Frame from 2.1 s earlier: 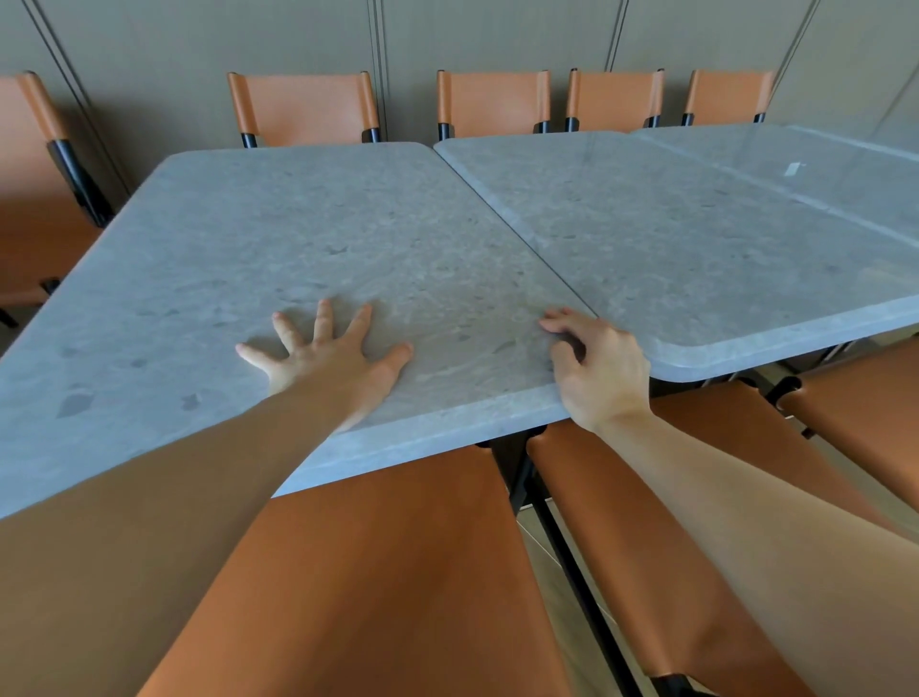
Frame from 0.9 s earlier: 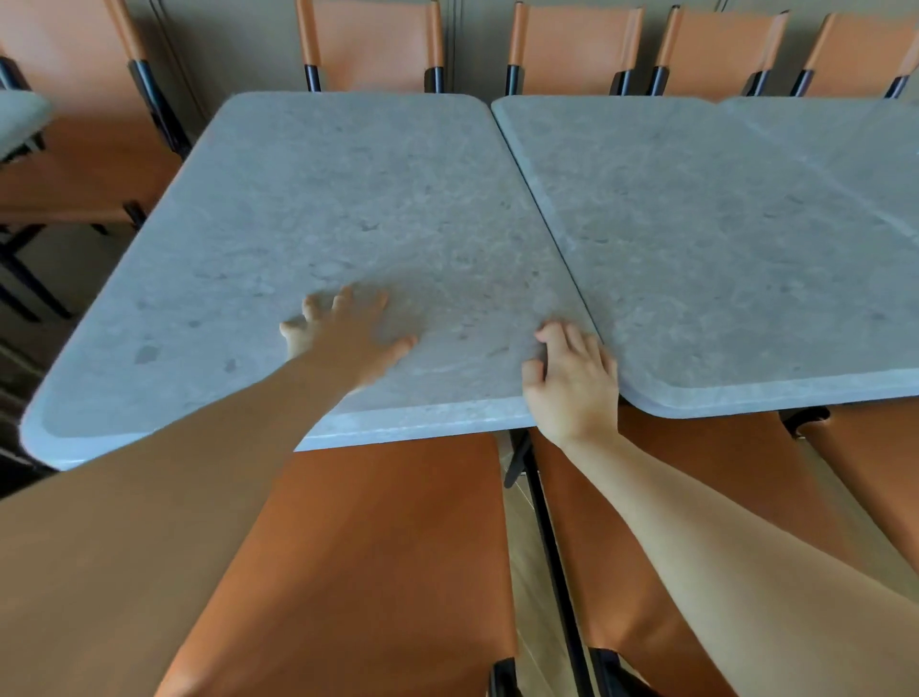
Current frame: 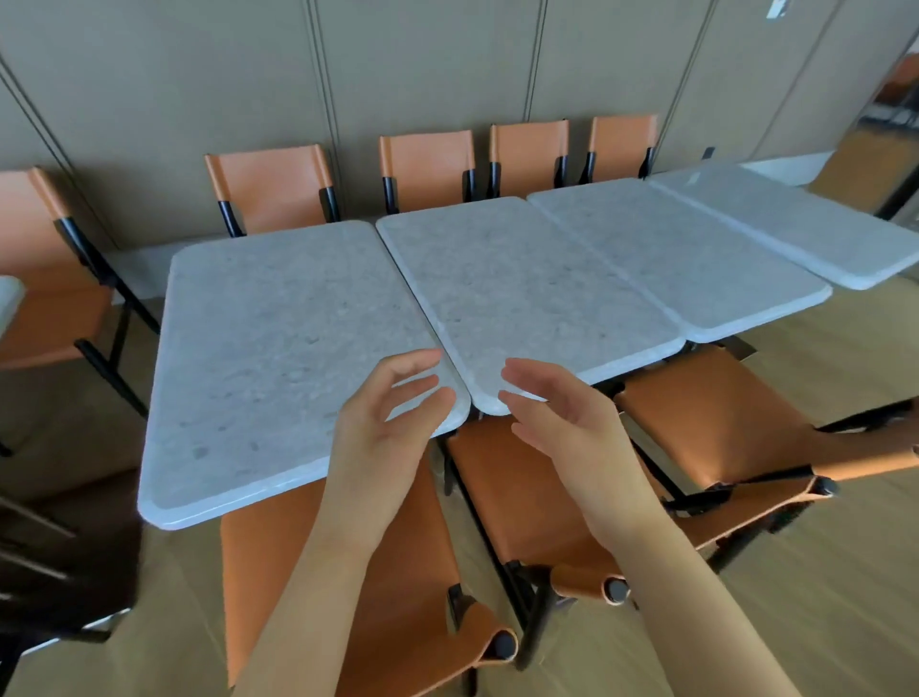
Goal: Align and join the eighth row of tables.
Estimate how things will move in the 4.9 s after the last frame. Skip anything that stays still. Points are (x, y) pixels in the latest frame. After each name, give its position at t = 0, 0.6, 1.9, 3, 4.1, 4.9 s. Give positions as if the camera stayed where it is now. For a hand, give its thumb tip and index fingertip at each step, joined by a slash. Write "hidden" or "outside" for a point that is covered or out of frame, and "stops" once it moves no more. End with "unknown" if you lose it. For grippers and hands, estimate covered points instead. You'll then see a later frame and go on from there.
left hand: (448, 386)/(447, 356) (749, 373)/(776, 332) outside outside outside outside
right hand: (511, 396)/(503, 363) (798, 402)/(772, 358) outside outside outside outside

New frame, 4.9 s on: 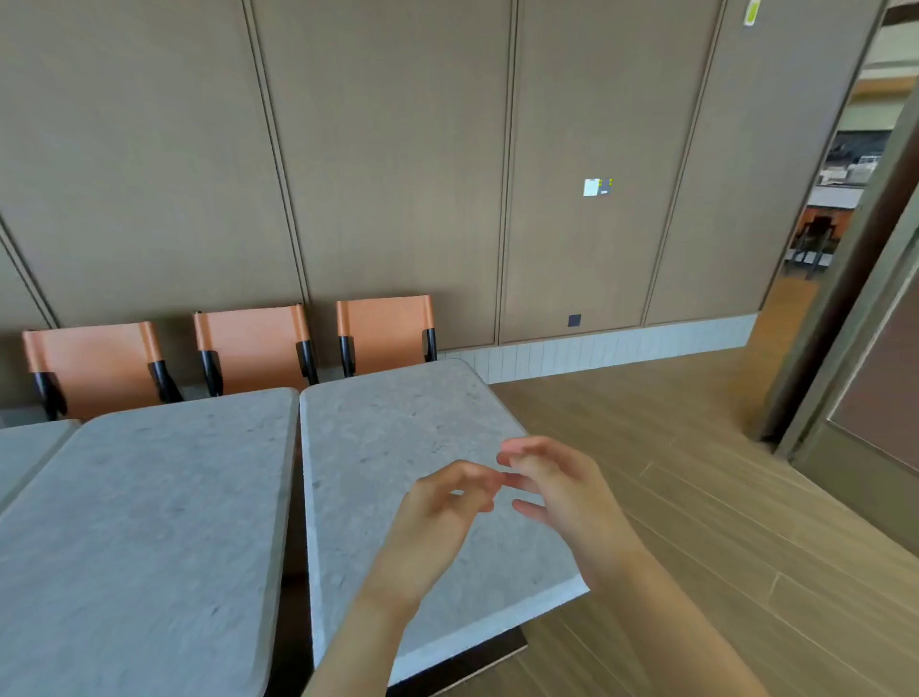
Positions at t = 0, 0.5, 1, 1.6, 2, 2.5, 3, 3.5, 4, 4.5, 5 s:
gray marble-top table: (409, 467) (409, 467) (409, 467) (409, 467) (423, 448) (429, 459) (439, 477) (433, 469) (427, 469) stops
left hand: (489, 480)/(513, 486) (539, 452)/(559, 454) (501, 502)/(511, 487) (380, 525)/(356, 503) (382, 531)/(366, 511) (375, 522)/(353, 507) (388, 542)/(360, 526) (388, 539)/(358, 522) (395, 540)/(361, 519) (376, 535)/(351, 516) (370, 532)/(346, 512)
right hand: (515, 454)/(497, 452) (558, 432)/(543, 432) (528, 492)/(518, 487) (509, 523)/(524, 515) (456, 509)/(455, 474) (466, 517)/(455, 506) (440, 546)/(443, 513) (428, 549)/(437, 513) (431, 544)/(445, 536) (416, 537)/(431, 500) (412, 523)/(424, 488)

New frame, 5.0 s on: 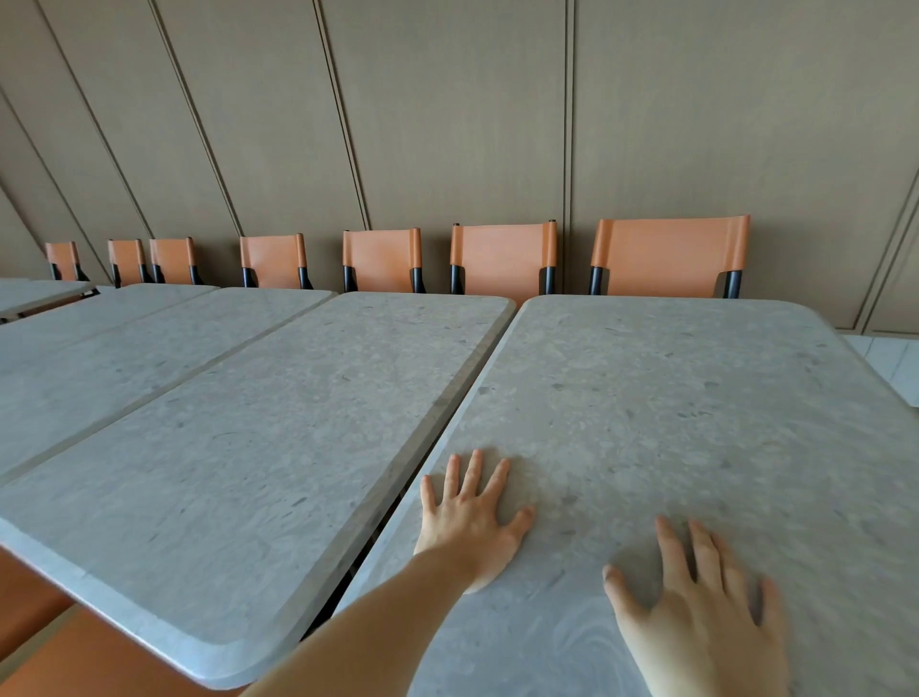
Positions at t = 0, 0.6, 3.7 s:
gray marble-top table: (668, 443) (663, 463) (650, 490)
left hand: (528, 504)/(503, 455) (507, 489)/(500, 462) (486, 605)/(483, 558)
right hand: (605, 528)/(657, 471) (614, 596)/(646, 541) outside

